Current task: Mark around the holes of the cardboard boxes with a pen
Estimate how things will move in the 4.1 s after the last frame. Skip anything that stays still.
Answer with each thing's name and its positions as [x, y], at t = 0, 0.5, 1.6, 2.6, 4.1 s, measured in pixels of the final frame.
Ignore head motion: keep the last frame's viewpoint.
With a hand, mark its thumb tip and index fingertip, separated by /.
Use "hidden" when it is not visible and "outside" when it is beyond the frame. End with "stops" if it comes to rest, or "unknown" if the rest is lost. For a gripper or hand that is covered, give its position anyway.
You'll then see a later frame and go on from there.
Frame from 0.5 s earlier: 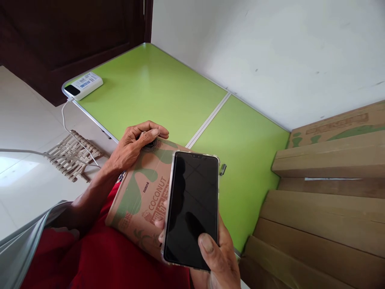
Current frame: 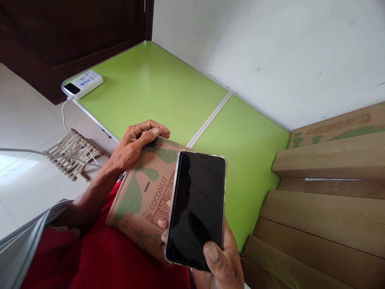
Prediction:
cardboard box with green coconut print: [161, 195] [163, 195] [162, 193] [167, 191] [183, 220]
smartphone in clear case: [196, 210] [204, 209] [205, 208] [220, 195] hidden
left hand: [163, 126]/[168, 135] [163, 125]/[169, 135] [165, 124]/[169, 134] [164, 122]/[168, 132] [160, 163]/[179, 164]
right hand: [208, 239]/[199, 196] [218, 232]/[200, 196] [220, 220]/[200, 204] [229, 204]/[209, 201] unknown

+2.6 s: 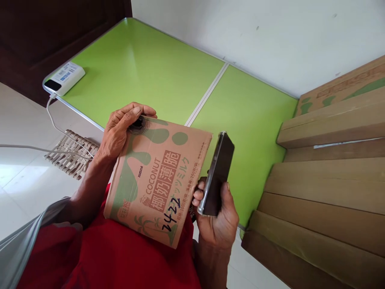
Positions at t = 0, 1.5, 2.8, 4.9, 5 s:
cardboard box with green coconut print: [159, 177] [162, 202] [164, 197] [165, 186] [159, 160]
smartphone in clear case: [217, 174] hidden hidden [245, 171] [245, 171]
left hand: [145, 103]/[154, 115] [131, 144]/[156, 143] [158, 138]/[168, 129] unknown

